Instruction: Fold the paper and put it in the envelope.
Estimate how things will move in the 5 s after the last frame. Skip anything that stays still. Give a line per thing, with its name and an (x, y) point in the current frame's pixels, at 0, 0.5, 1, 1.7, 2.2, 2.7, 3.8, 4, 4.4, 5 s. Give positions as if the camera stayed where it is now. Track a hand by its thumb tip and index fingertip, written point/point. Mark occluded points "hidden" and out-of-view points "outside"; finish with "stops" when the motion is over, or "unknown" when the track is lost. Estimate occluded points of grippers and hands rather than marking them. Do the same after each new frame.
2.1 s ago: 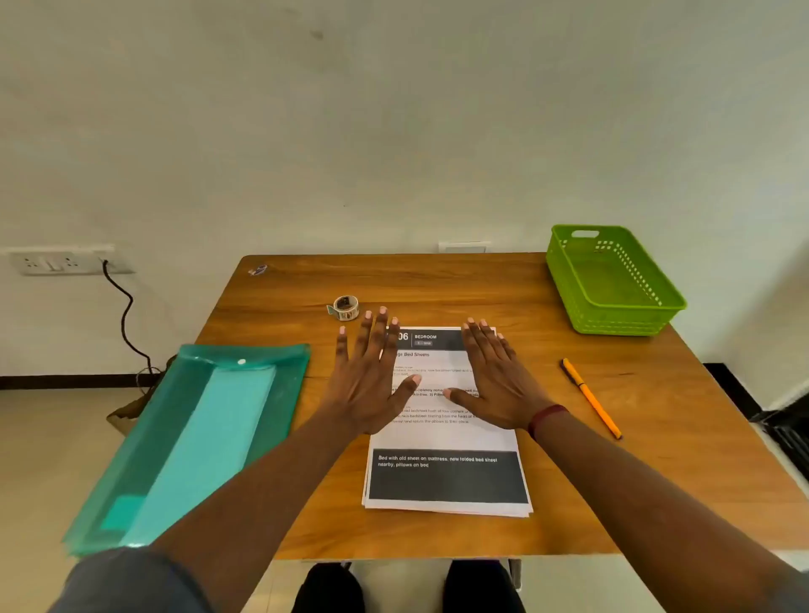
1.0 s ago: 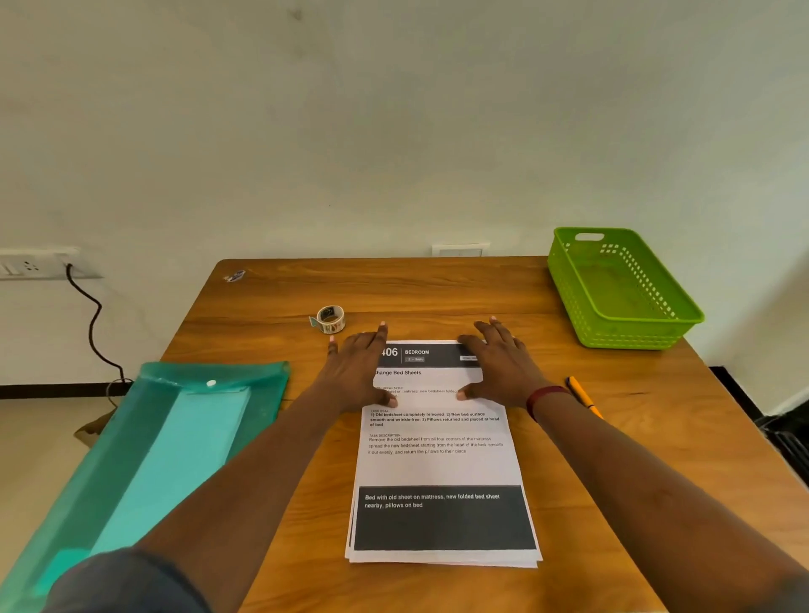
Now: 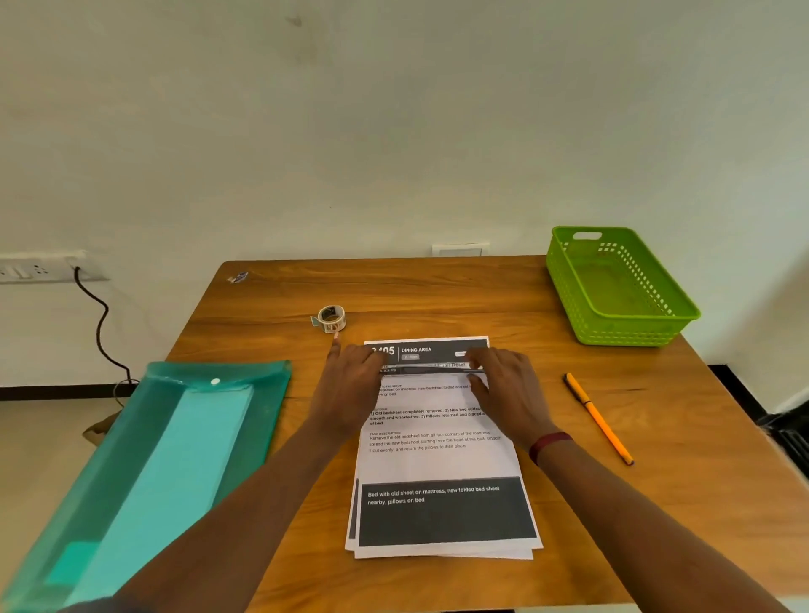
printed paper sheet: (440, 452) (433, 460) (421, 466) (437, 454) (438, 453) (437, 453) (426, 453) (420, 464) (435, 458) (440, 453)
left hand: (382, 382)/(384, 364) (393, 412)/(396, 384) (406, 415)/(403, 379) (403, 405)/(391, 369) (401, 408)/(398, 354) (394, 396)/(395, 382) (415, 446)/(410, 418) (415, 447)/(409, 405) (410, 444)/(392, 397) (407, 447)/(404, 388)
right hand: (474, 381)/(469, 366) (447, 418)/(455, 385) (412, 422)/(417, 381) (458, 408)/(460, 375) (456, 409)/(459, 357) (470, 395)/(474, 387) (432, 450)/(439, 427) (426, 454)/(431, 414) (464, 443)/(470, 403) (463, 437)/(469, 392)

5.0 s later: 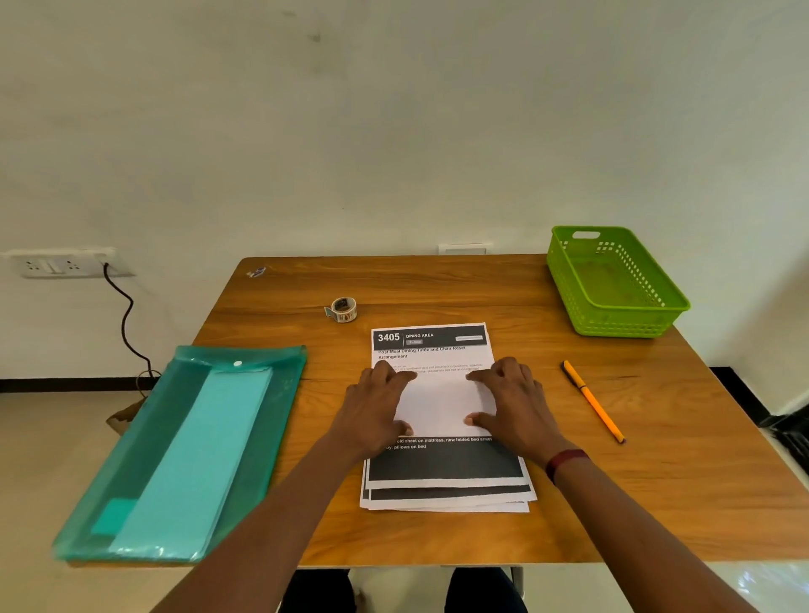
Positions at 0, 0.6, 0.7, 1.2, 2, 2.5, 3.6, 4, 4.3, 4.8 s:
printed paper sheet: (444, 430) (441, 410) (439, 417) (433, 421) (434, 423) (432, 423) (424, 438) stops
left hand: (413, 423)/(411, 369) (391, 433)/(402, 420) (394, 442)/(402, 427) (425, 434)/(420, 393) (422, 437)/(405, 390) (409, 430)/(391, 386) (175, 421)/(151, 401) (168, 416)/(144, 405) (161, 415)/(139, 406) (160, 412)/(140, 403)
right hand: (466, 415)/(471, 374) (482, 437)/(476, 422) (474, 446)/(473, 422) (437, 435)/(444, 400) (449, 445)/(465, 400) (454, 441)/(473, 394) (252, 369)/(255, 357) (253, 359)/(258, 357) (249, 348)/(252, 351) (253, 343)/(252, 332)

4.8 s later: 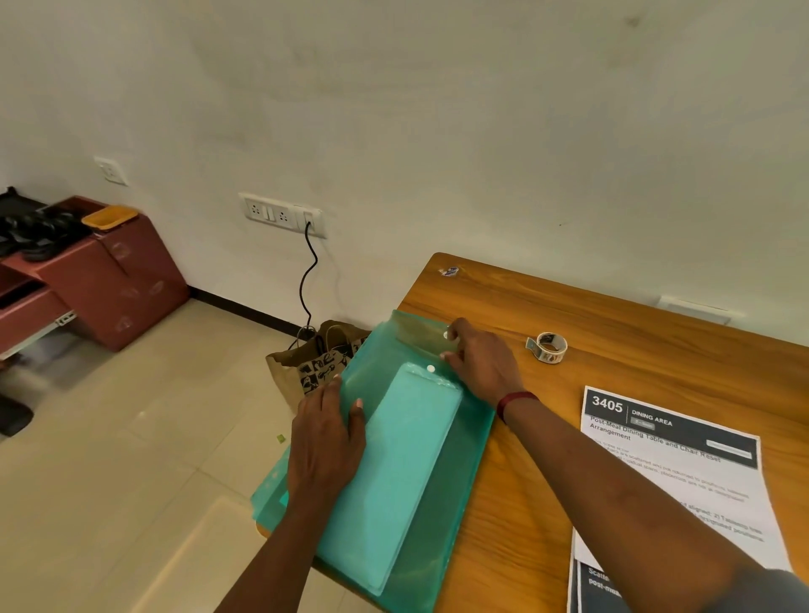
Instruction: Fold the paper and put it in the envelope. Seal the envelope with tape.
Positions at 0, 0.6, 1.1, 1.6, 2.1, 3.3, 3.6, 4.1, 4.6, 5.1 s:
white envelope: hidden hidden (396, 468) (412, 409) (437, 343) (572, 472) (597, 512) (615, 515) (631, 509) (622, 511)
teal plastic folder: (386, 464) (387, 460) (386, 463) (386, 465) (388, 460) (373, 445) stops
left hand: (357, 401)/(337, 381) (355, 400)/(338, 378) (355, 399)/(339, 378) (359, 413)/(343, 380) (360, 410)/(349, 381) (613, 538)/(612, 428) (640, 576)/(648, 457) (633, 585)/(651, 462) (683, 597)/(677, 460) (658, 588)/(650, 459)
right hand: (449, 354)/(451, 342) (446, 369)/(436, 369) (455, 363)/(445, 367) (466, 333)/(449, 313) (502, 267)/(472, 248) (710, 496)/(710, 477) (734, 540)/(732, 521) (759, 556)/(752, 532) (767, 579)/(744, 554) (722, 543)/(736, 546)

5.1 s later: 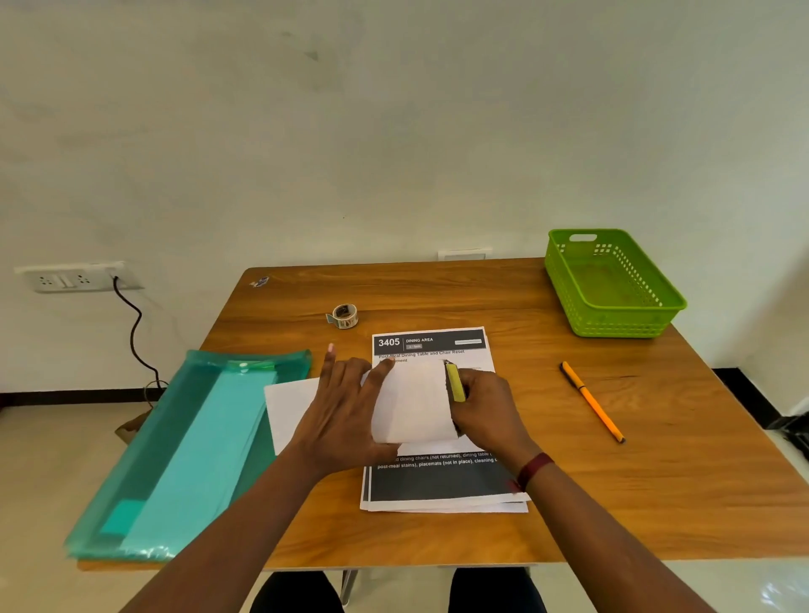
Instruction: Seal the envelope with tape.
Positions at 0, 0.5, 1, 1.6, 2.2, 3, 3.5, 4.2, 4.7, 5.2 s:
printed paper sheet: (436, 447) (436, 447) (436, 447) (436, 447) (428, 432) (471, 384) (468, 397) (462, 385) (467, 382) hidden
white envelope: (373, 407) (368, 396) (378, 391) (370, 390) (333, 377) (315, 382) (324, 390) (345, 393) (366, 395) (392, 380)
left hand: (404, 446)/(385, 365) (400, 432)/(385, 353) (401, 425)/(391, 357) (383, 424)/(377, 351) (340, 405)/(328, 343) (329, 421)/(312, 344) (337, 431)/(330, 354) (371, 426)/(352, 358) (393, 427)/(374, 352) (423, 413)/(395, 334)
right hand: (434, 399)/(440, 397) (442, 378)/(438, 385) (450, 380)/(442, 380) (469, 349)/(438, 362) (438, 429)/(445, 392) (492, 364)/(484, 358) (472, 369)/(464, 367) (494, 360)/(507, 341) (474, 381)/(484, 363) (486, 363)/(464, 367)

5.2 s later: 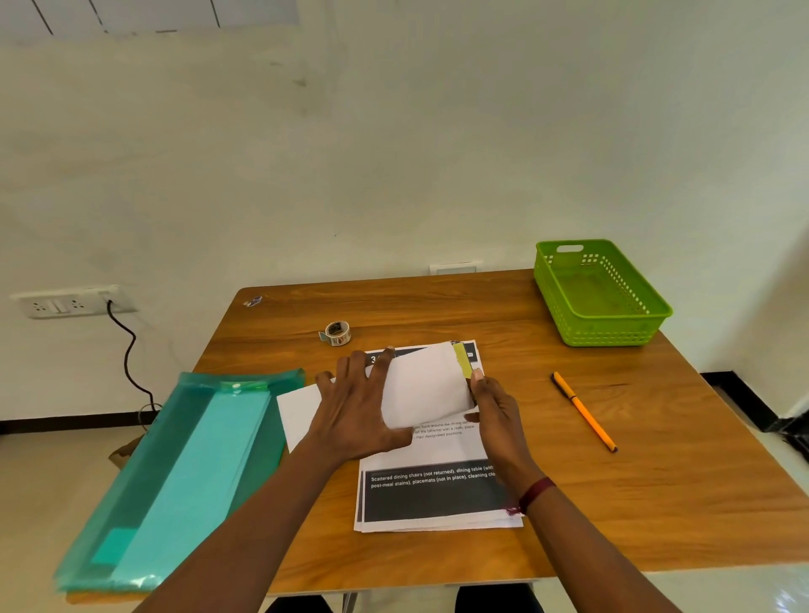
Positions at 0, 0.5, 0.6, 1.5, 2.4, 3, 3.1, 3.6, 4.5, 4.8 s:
white envelope: (383, 397) (407, 363) (414, 366) (439, 370) (425, 374) (424, 428) stops
left hand: (415, 429)/(386, 350) (430, 341)/(402, 327) (417, 309)/(406, 315) (420, 295)/(423, 295) (350, 365)/(360, 356) (346, 412)/(353, 406) (350, 416)/(348, 403) (394, 435)/(391, 402) (337, 342)/(335, 351) (342, 321)/(328, 337)
right hand: (475, 376)/(454, 381) (465, 323)/(483, 285) (467, 308)/(486, 275) (477, 290)/(480, 271) (469, 389)/(453, 371) (429, 453)/(427, 432) (424, 457)/(428, 434) (410, 441)/(415, 403) (440, 436)/(453, 427) (442, 436)/(455, 435)

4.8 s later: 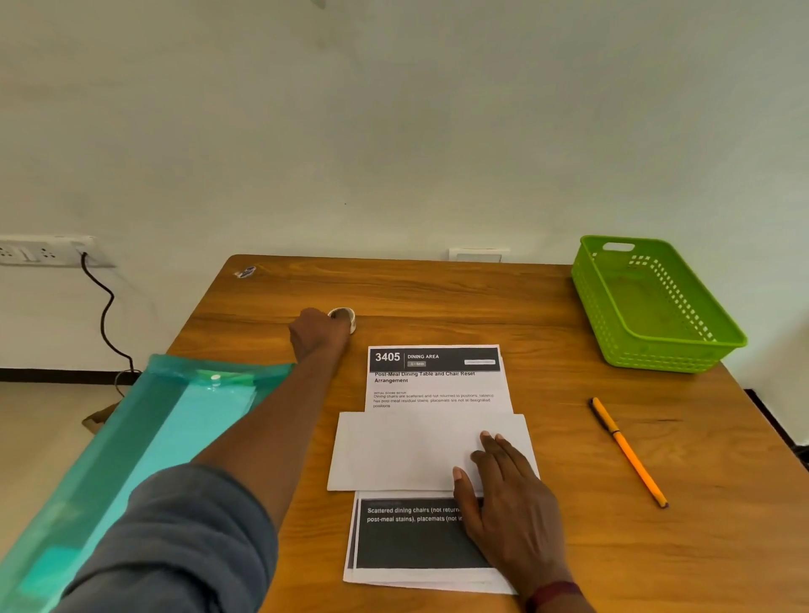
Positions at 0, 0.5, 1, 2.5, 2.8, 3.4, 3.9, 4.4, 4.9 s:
small tape roll: (343, 320) (386, 344) (423, 412) (427, 458) (429, 458) (432, 457) (434, 459) (428, 456) (424, 447)
left hand: (346, 309)/(329, 325) (380, 336)/(372, 344) (418, 397)/(410, 391) (421, 464)/(402, 417) (424, 465)/(404, 417) (423, 465)/(402, 414) (424, 467)/(403, 413) (420, 462)/(396, 411) (422, 452)/(390, 405)
right hand: (460, 472)/(473, 466) (463, 473)/(474, 464) (472, 470)/(471, 457) (445, 450)/(444, 444) (449, 458)/(446, 447) (450, 461)/(447, 448) (452, 462)/(450, 450) (461, 453)/(461, 440) (462, 449)/(462, 443)

